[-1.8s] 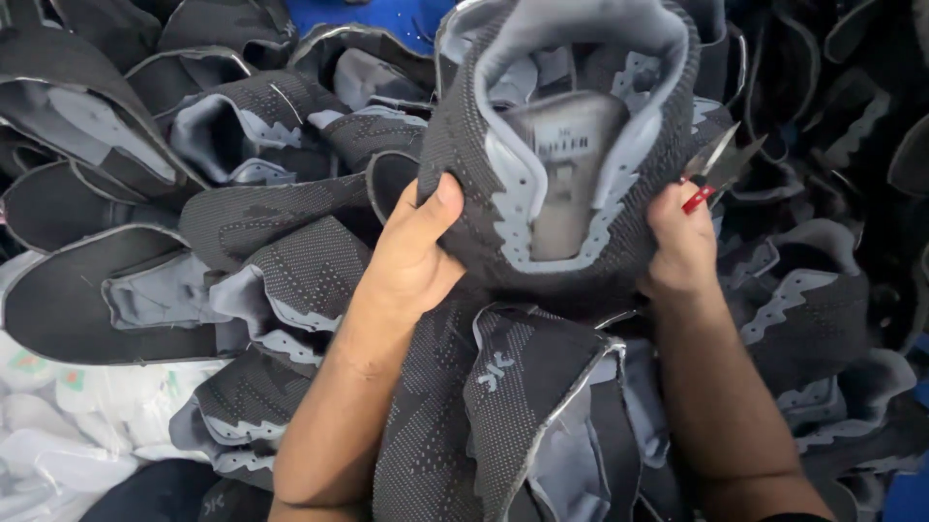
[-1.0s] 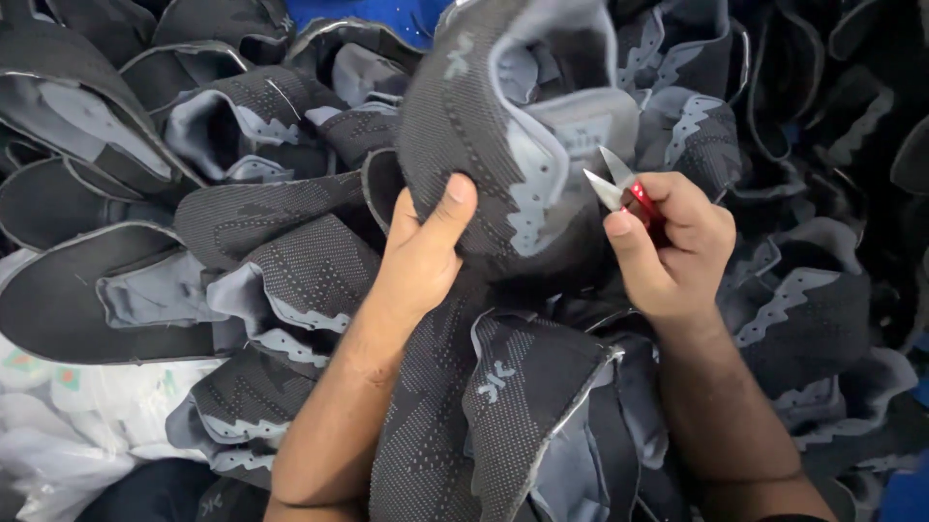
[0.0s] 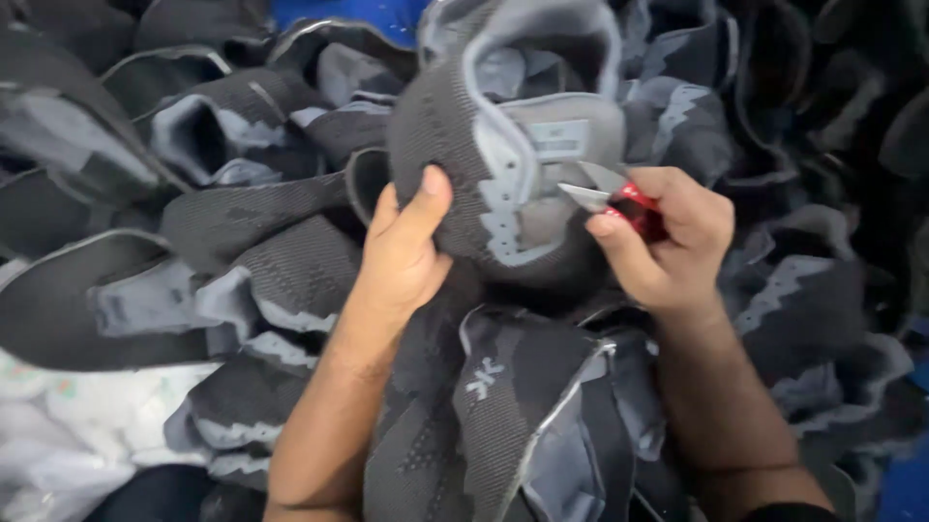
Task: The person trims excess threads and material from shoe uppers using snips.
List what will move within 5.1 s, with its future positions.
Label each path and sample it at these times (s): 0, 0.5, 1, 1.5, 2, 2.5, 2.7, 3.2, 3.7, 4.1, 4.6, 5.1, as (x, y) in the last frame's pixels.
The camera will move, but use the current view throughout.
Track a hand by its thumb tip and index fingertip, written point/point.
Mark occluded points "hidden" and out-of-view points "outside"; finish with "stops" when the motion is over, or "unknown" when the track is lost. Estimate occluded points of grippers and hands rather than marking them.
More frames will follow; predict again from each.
black knit shoe upper with grey trim: (515, 160) (500, 148) (495, 152) (488, 147) (494, 142) (488, 151) (501, 151) (479, 144) (487, 147) (487, 144) (467, 160) (469, 150)
red-handled thread snips: (617, 200) (640, 179) (663, 187) (581, 207) (578, 212) (669, 201) (651, 245) (617, 252) (678, 162) (742, 148) (636, 200) (578, 245)
left hand: (427, 172)/(463, 146) (437, 176)/(476, 153) (423, 170)/(456, 143) (419, 175)/(455, 142) (436, 182)/(470, 153) (419, 168)/(452, 132) (433, 177)/(468, 151) (410, 163)/(448, 128) (405, 162)/(445, 118) (417, 167)/(450, 124) (387, 235)/(472, 119) (408, 216)/(471, 144)
right hand: (591, 217)/(617, 192) (641, 202)/(630, 213) (653, 204)/(647, 213) (557, 218)/(588, 218) (551, 222)/(585, 218) (654, 224)/(652, 202) (592, 248)/(640, 208) (567, 231)/(576, 233) (639, 175)/(644, 131) (702, 139)/(683, 148) (580, 203)/(566, 162) (520, 288)/(550, 162)

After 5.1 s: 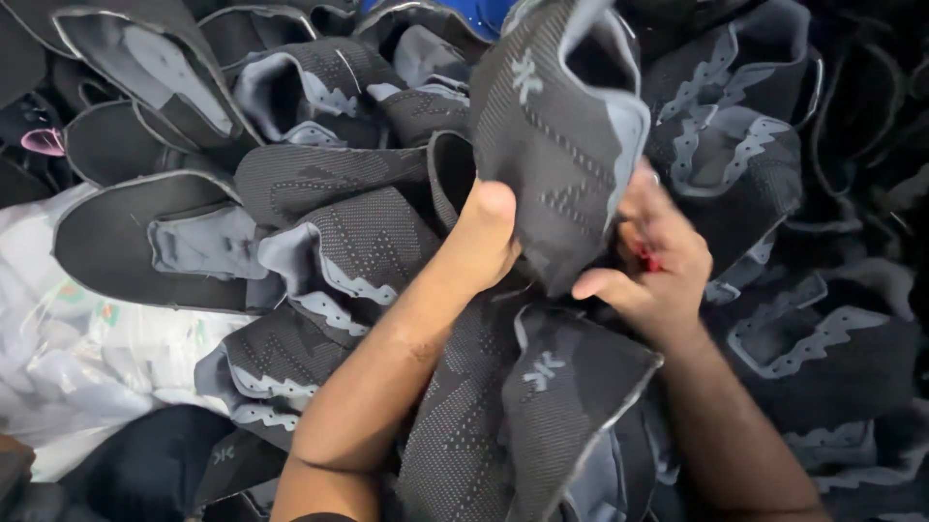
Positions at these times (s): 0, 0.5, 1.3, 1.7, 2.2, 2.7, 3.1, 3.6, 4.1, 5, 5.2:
black knit shoe upper with grey trim: (559, 145) (638, 101) (609, 157) (536, 133) (537, 129) (557, 133) (585, 137) (602, 142) (594, 137) (607, 160) (599, 161)
red-handled thread snips: (649, 258) (795, 211) (811, 193) (792, 197) (627, 204) (642, 206) (610, 219) (618, 212) (633, 227) (662, 255) (682, 220)
left hand: (495, 199)/(555, 140) (549, 215)/(569, 122) (570, 203)/(578, 125) (512, 154)/(517, 107) (498, 138)/(499, 111) (515, 150)/(515, 115) (535, 163)/(537, 123) (544, 175)/(542, 135) (542, 170)/(551, 136) (522, 172)/(531, 139) (532, 149)/(547, 129)
right hand: (583, 291)/(633, 171) (728, 185)/(726, 164) (758, 174)/(748, 177) (845, 217)/(742, 209) (602, 214)/(635, 206) (630, 211)/(653, 222) (589, 232)/(615, 223) (610, 225)/(613, 219) (615, 284)/(685, 195) (631, 230)/(649, 194) (688, 236)/(671, 232)

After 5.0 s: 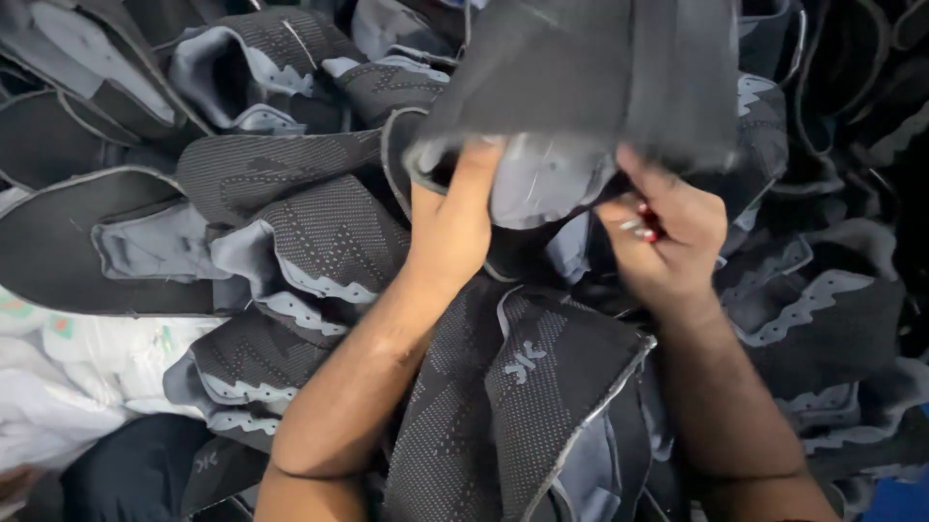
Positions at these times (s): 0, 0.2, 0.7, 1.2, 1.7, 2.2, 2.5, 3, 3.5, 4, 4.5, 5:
black knit shoe upper with grey trim: (581, 123) (571, 126) (601, 126) (606, 125) (626, 134) (591, 128) (616, 133) (575, 128) (586, 121) (602, 122) (564, 127) (609, 129)
red-handled thread snips: (643, 225) (663, 187) (611, 184) (647, 170) (629, 189) (681, 171) (617, 192) (752, 185) (679, 204) (616, 184) (775, 180) (723, 136)
left hand: (485, 143)/(495, 104) (493, 116)/(512, 91) (518, 136)/(542, 130) (521, 148)/(542, 162) (547, 160)/(568, 177) (512, 137)/(531, 110) (533, 155)/(548, 172) (490, 125)/(514, 85) (506, 133)/(531, 99) (526, 150)/(548, 170) (486, 118)/(500, 81) (482, 157)/(557, 128)
right hand: (609, 200)/(627, 159) (670, 204)/(652, 199) (590, 192)/(622, 198) (611, 177)/(655, 179) (596, 197)/(644, 201) (681, 190)/(669, 196) (595, 205)/(628, 203) (777, 217)/(714, 208) (627, 189)/(672, 136) (588, 200)/(626, 190) (771, 183)/(732, 170) (676, 142)/(661, 113)

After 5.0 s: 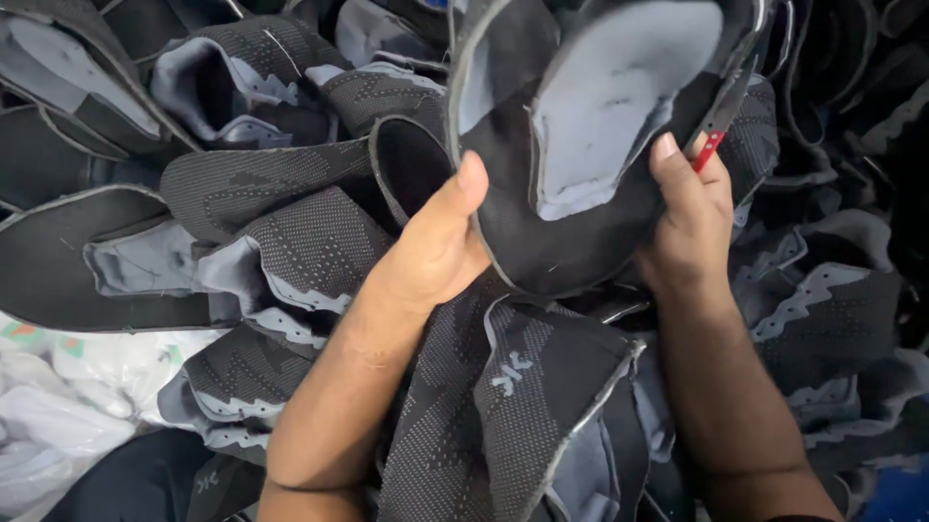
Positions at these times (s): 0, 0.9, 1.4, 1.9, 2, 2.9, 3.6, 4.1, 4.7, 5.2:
black knit shoe upper with grey trim: (598, 130) (615, 130) (485, 103) (473, 104) (421, 96) (441, 101) (445, 97) (445, 96) (442, 94) (491, 109)
red-handled thread snips: (714, 133) (723, 171) (767, 148) (752, 145) (738, 123) (683, 159) (703, 153) (730, 154) (794, 133) (699, 173)
left hand: (470, 163)/(546, 131) (488, 212)/(561, 152) (527, 171)/(510, 115) (515, 167)/(499, 135) (492, 150)/(465, 123) (503, 165)/(477, 119) (505, 173)/(483, 130) (502, 162)/(479, 131) (507, 155)/(481, 106) (523, 177)/(510, 142)
right hand: (668, 141)/(651, 112) (672, 161)/(656, 151) (783, 168)/(716, 148) (701, 134)/(688, 136) (717, 136)/(695, 143) (673, 178)/(672, 186) (736, 158)/(674, 194) (759, 148)/(706, 164) (784, 142)/(730, 164) (658, 154)/(662, 157)

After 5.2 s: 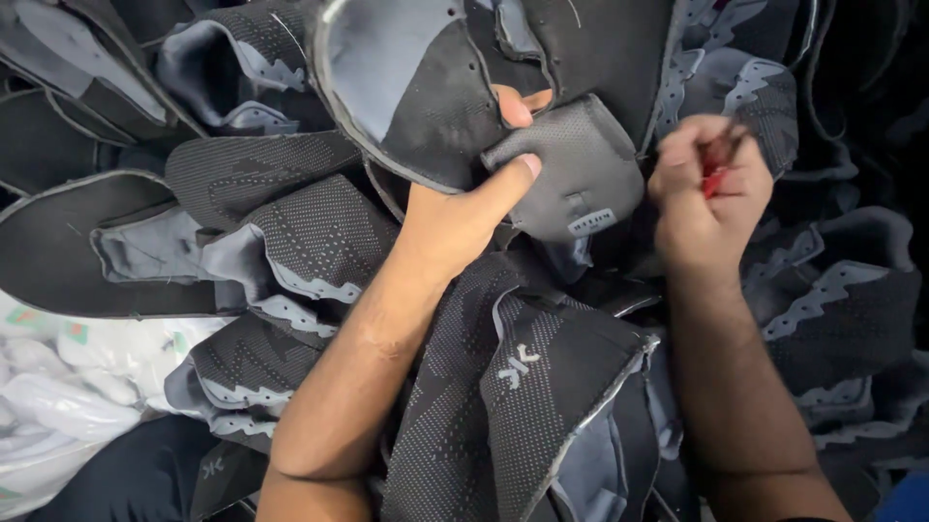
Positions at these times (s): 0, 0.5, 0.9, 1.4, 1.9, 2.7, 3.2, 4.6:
black knit shoe upper with grey trim: (501, 94) (495, 90) (447, 78) (509, 89) (474, 41) (597, 174) (657, 94) (658, 103)
red-handled thread snips: (718, 164) (695, 174) (702, 152) (745, 126) (719, 166) (785, 119) (800, 138) (811, 134)
left hand: (533, 167)/(520, 129) (528, 166)/(515, 126) (509, 148)/(490, 109) (527, 168)/(516, 110) (568, 189)/(497, 81) (512, 146)/(503, 111) (601, 219)/(602, 130) (534, 125)/(525, 115)
right hand: (676, 143)/(680, 146) (634, 164)/(642, 160) (702, 159)/(682, 160) (753, 138)/(705, 124) (671, 189)/(686, 110) (811, 165)/(739, 154) (787, 127)/(719, 199) (793, 126)/(725, 223)

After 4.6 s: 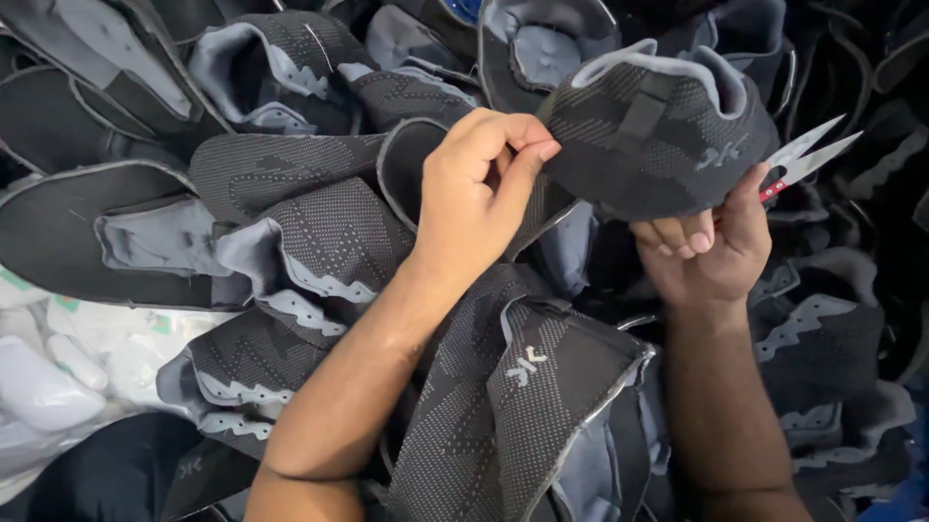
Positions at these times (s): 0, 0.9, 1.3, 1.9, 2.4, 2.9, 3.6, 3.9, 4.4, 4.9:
black knit shoe upper with grey trim: (656, 138) (627, 141) (630, 131) (607, 132) (582, 111) (561, 133) (561, 162) (559, 159) (564, 164) (535, 148)
red-handled thread snips: (784, 174) (750, 157) (760, 177) (746, 178) (750, 188) (689, 219) (724, 206) (782, 183) (747, 193) (675, 189)
left hand: (548, 148)/(541, 138) (553, 228)/(577, 178) (545, 199)/(550, 155) (521, 214)/(535, 138) (526, 199)/(534, 145) (565, 204)/(561, 169) (582, 219)/(579, 184) (583, 219)/(577, 188) (580, 226)/(575, 190) (567, 211)/(559, 164)
right hand: (769, 167)/(710, 248) (763, 170)/(695, 118) (709, 201)/(711, 131) (704, 208)/(696, 136) (694, 190)/(732, 117) (646, 189)/(669, 148) (654, 198)/(653, 179) (728, 165)/(717, 183) (676, 179)/(667, 194) (697, 194)/(665, 215)

